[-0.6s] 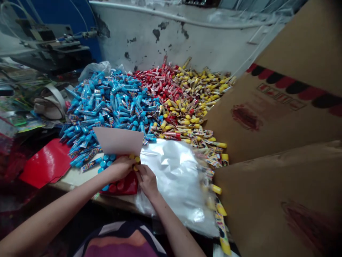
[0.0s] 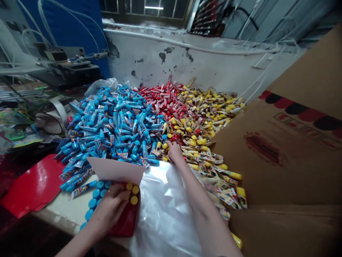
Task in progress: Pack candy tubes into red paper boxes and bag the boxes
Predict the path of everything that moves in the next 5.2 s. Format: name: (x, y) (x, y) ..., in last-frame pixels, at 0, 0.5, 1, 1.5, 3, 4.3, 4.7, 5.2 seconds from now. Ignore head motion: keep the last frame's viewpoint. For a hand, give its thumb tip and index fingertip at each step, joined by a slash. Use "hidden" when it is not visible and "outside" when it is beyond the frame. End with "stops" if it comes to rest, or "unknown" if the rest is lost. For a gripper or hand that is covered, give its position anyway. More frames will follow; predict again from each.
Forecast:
yellow candy tube: hidden (166, 174) (131, 202) (125, 206) (125, 205) hidden hidden hidden
yellow candy tube: hidden (172, 168) (145, 220) (144, 221) (131, 209) hidden hidden hidden
yellow candy tube: hidden hidden hidden hidden hidden (149, 201) (127, 205) (131, 210)
yellow candy tube: hidden hidden hidden hidden hidden (155, 203) (154, 206) (148, 230)
left hand: (125, 199)/(131, 193) (132, 201)/(139, 192) (132, 208)/(136, 201) (127, 211)/(130, 205) (122, 211)/(128, 204) (146, 210)/(151, 183) (130, 216)/(137, 202) (124, 217)/(125, 222)
right hand: (172, 150)/(167, 142) (168, 170)/(167, 164) (143, 217)/(147, 204) (142, 223)/(144, 216) (129, 215)/(126, 208) (157, 202)/(150, 191) (148, 211)/(152, 194) (145, 236)/(148, 224)

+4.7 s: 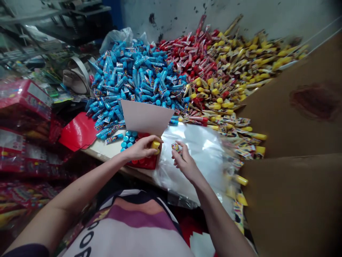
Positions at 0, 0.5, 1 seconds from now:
yellow candy tube: (177, 148) (171, 164) (173, 165)
left hand: (158, 151)/(163, 144) (151, 155)/(152, 159) (150, 154)/(152, 157)
right hand: (172, 151)/(175, 141) (169, 166)/(170, 161) (172, 168)/(172, 162)

